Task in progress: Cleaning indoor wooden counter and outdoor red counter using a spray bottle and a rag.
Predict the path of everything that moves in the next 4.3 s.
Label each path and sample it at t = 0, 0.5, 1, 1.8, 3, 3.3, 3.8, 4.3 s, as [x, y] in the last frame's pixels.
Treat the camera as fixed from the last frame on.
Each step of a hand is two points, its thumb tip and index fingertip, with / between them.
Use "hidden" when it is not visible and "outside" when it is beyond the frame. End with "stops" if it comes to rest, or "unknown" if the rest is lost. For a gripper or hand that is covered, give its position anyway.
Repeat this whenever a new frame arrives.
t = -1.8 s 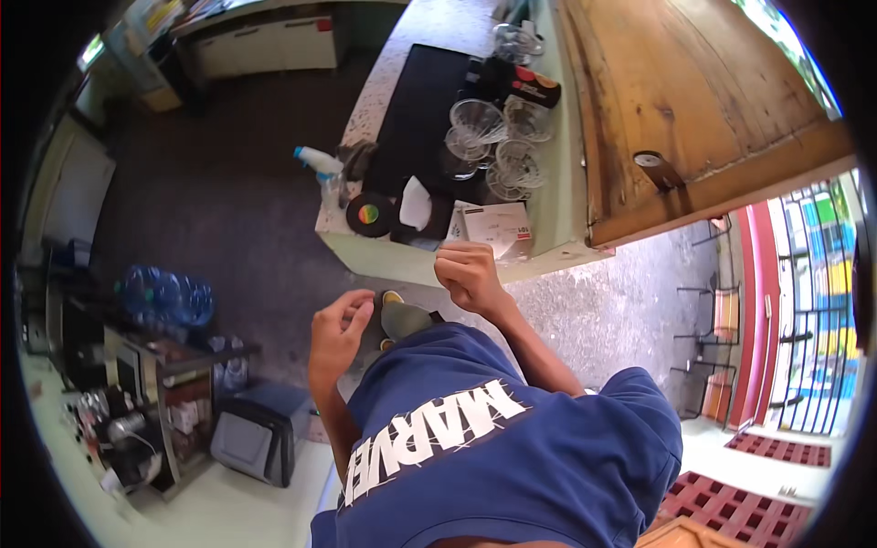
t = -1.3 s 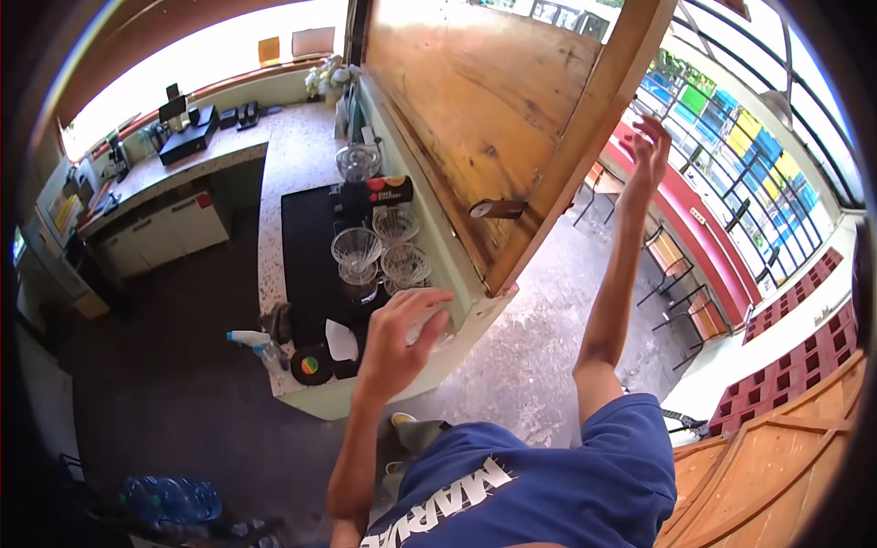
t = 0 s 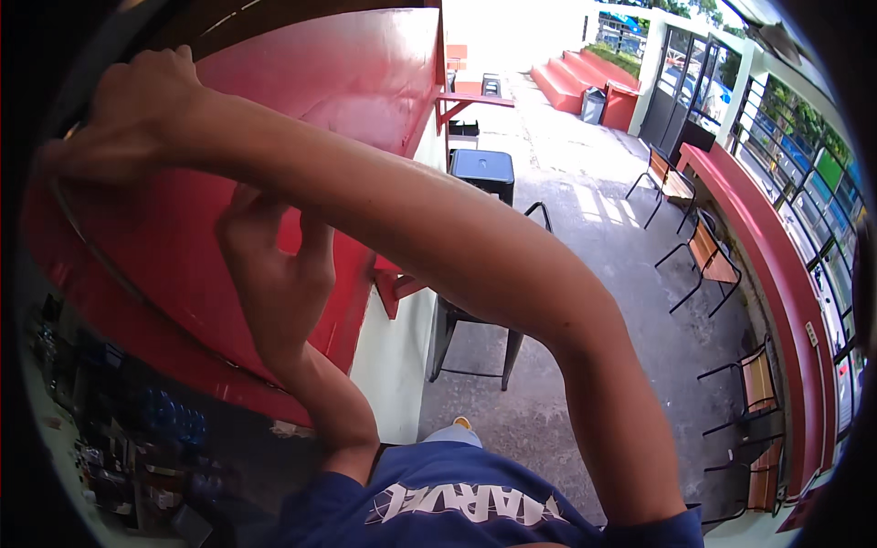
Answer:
wooden fold-down counter panel with red underside: [274, 137] [340, 158] [403, 135] [497, 200] [481, 249] [463, 254] stops
left hand: [313, 191]/[339, 169] [328, 37]/[303, 13] [405, 49]/[362, 21] [562, 267]/[561, 254] [573, 322]/[570, 309] [568, 397]/[568, 391] [358, 492]/[357, 489] [293, 390]/[300, 361]

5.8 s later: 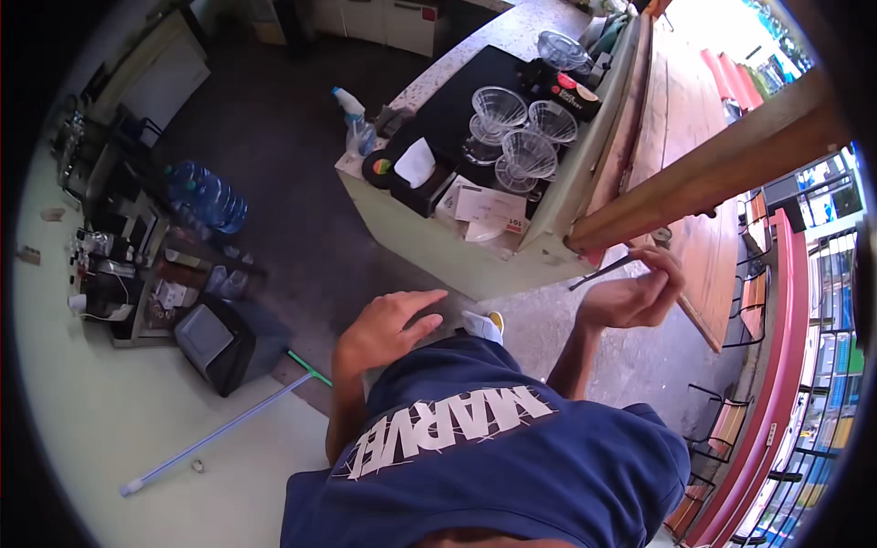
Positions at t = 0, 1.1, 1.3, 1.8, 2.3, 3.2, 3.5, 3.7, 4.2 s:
gray rag: [395, 121] [429, 79] [400, 52] [348, 60] [327, 106] [432, 360] [495, 401] [542, 399] [703, 396]
clear spray bottle with blue and white nozzle: [356, 126] [356, 126] [356, 126] [356, 126] [359, 135] [342, 366] [434, 412] [534, 445] [694, 449]
left hand: [436, 319]/[441, 292] [275, 116]/[288, 106] [313, 71]/[328, 48] [329, 58]/[339, 56] [312, 98]/[327, 90] [458, 361]/[450, 370] [516, 396]/[504, 410] [566, 400]/[559, 409] [706, 359]/[714, 375]
right hand: [665, 274]/[648, 253] [437, 71]/[437, 72] [405, 36]/[406, 35] [374, 75]/[388, 70] [358, 142]/[376, 138] [392, 383]/[395, 382] [476, 430]/[473, 426] [553, 431]/[552, 440] [691, 432]/[696, 438]

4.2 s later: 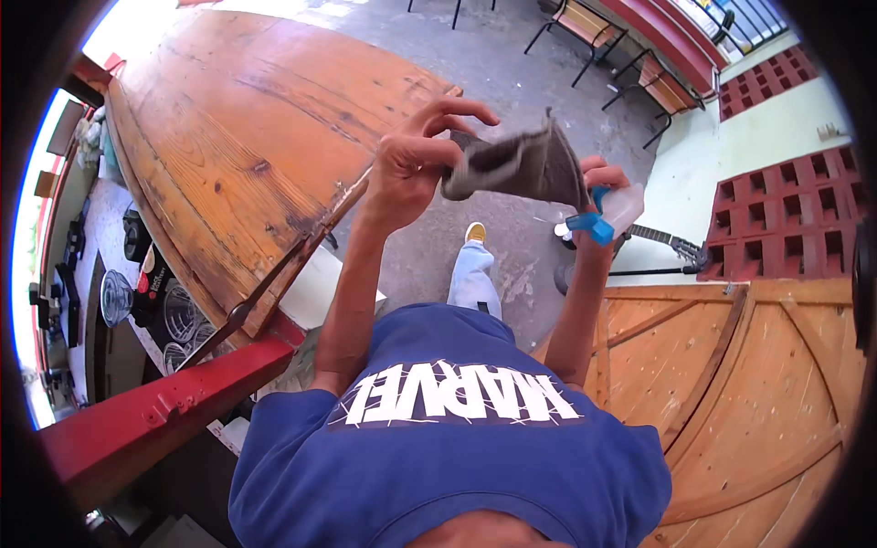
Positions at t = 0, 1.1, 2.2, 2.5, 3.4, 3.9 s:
gray rag: [518, 164] [317, 175] [282, 232] [278, 224] [388, 118] [396, 110]
clear spray bottle with blue and white nozzle: [598, 222] [499, 61] [514, 35] [452, 14] outside outside
left hand: [455, 157]/[484, 157] [297, 171]/[261, 168] [288, 177]/[252, 200] [287, 180]/[252, 215] [388, 98]/[381, 124] [380, 99]/[357, 122]
right hand: [571, 191]/[585, 181] [491, 89]/[467, 69] [490, 64]/[480, 60] [432, 41]/[436, 42] [357, 16]/[359, 37] [325, 5]/[325, 31]

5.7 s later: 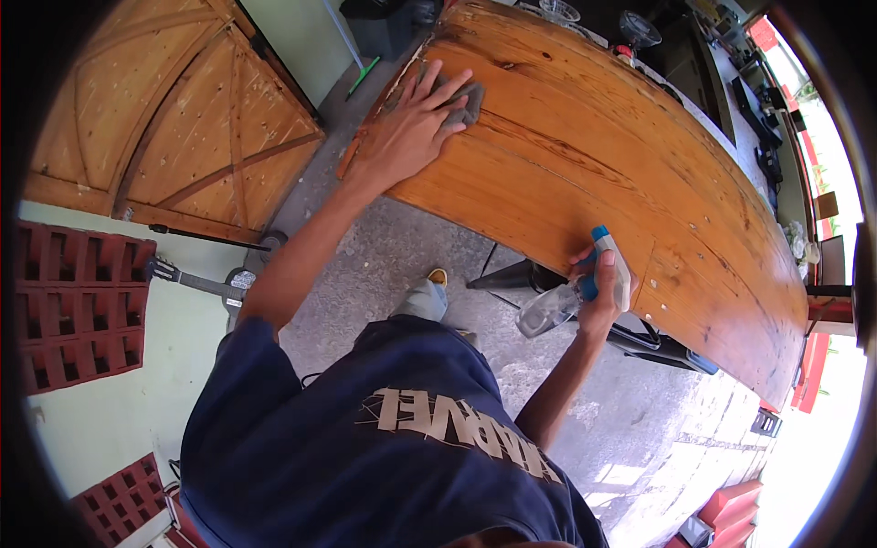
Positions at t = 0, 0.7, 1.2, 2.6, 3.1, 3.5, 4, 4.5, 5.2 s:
gray rag: [441, 101] [454, 49] [469, 69] [443, 193] [545, 40] [553, 108] [573, 73] [549, 213] [604, 235]
clear spray bottle with blue and white nozzle: [575, 293] [575, 300] [576, 300] [581, 298] [576, 292] [583, 300] [597, 355] [591, 352] [592, 374]
left hand: [453, 119]/[460, 96] [473, 63]/[477, 36] [480, 101]/[496, 75] [424, 210]/[470, 193] [554, 40]/[562, 27] [534, 118]/[549, 102] [554, 66]/[572, 63] [521, 205]/[546, 204] [584, 229]/[594, 230]
right hand: [606, 248]/[584, 245] [612, 280]/[587, 268] [631, 292]/[599, 269] [635, 278]/[609, 251] [625, 268]/[601, 250] [639, 277]/[608, 260] [649, 344]/[633, 321] [636, 335]/[609, 327] [652, 378]/[628, 355]

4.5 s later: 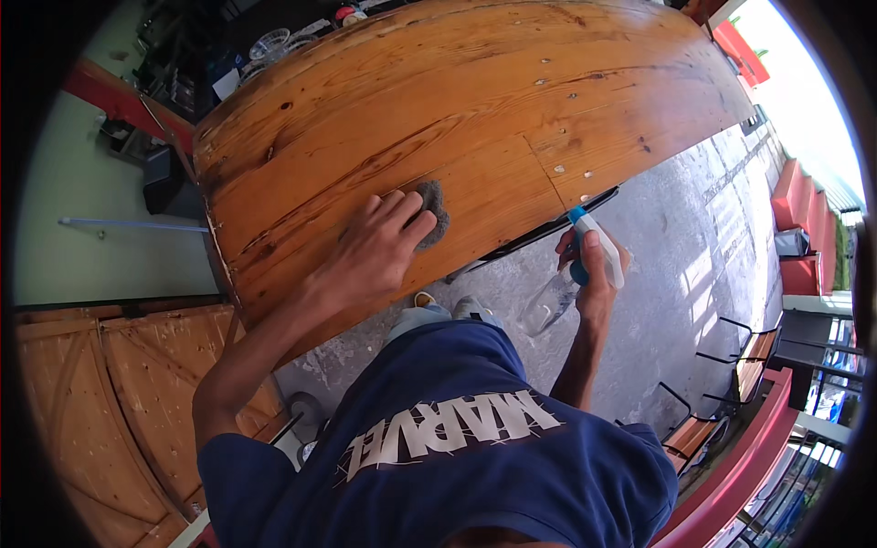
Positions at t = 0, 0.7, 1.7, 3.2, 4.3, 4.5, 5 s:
gray rag: [428, 214] [486, 179] [543, 157] [608, 160] [584, 48] outside [671, 152]
clear spray bottle with blue and white nozzle: [570, 278] [589, 289] [658, 237] [685, 255] [724, 208] [730, 219] [718, 208]
left hand: [402, 232]/[417, 211] [466, 192]/[473, 186] [518, 156]/[532, 151] [590, 164]/[601, 163] [571, 50]/[579, 43] outside [659, 154]/[668, 154]
right hand: [591, 232]/[565, 240] [639, 246]/[603, 242] [692, 205]/[659, 194] [718, 222]/[688, 217] [741, 185]/[718, 188] [751, 198]/[725, 194] [741, 184]/[716, 179]

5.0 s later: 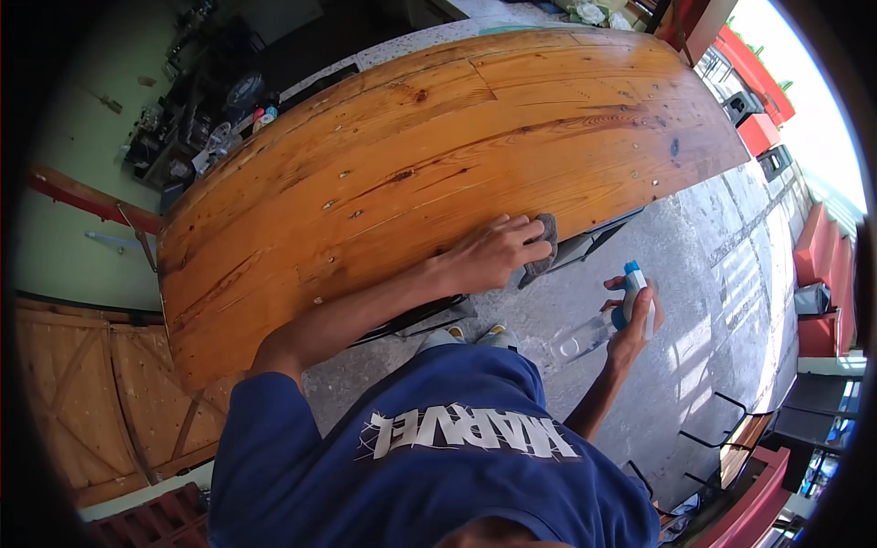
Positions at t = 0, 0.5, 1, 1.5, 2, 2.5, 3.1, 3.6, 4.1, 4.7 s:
gray rag: [540, 247] [450, 57] [566, 152] [544, 74] [587, 97] [645, 148] [554, 33] [681, 170] [660, 91] [627, 49]
clear spray bottle with blue and white nozzle: [607, 322] [629, 335] [680, 275] [698, 315] [697, 283] [693, 270] [713, 227] [732, 203] [739, 213] [749, 224]
left hand: [520, 251]/[531, 250] [448, 57]/[452, 52] [549, 153]/[556, 148] [536, 81]/[537, 75] [572, 98]/[574, 93] [634, 149]/[639, 146] [554, 38]/[559, 35] [666, 166]/[675, 166] [652, 99]/[655, 96] [619, 53]/[621, 50]
right hand: [652, 288]/[623, 275] [675, 304]/[644, 290] [708, 242]/[682, 247] [729, 290]/[706, 281] [726, 256]/[701, 250] [722, 243]/[699, 238] [738, 205]/[714, 202] [747, 183]/[727, 182] [753, 193]/[732, 190] [766, 209]/[745, 201]

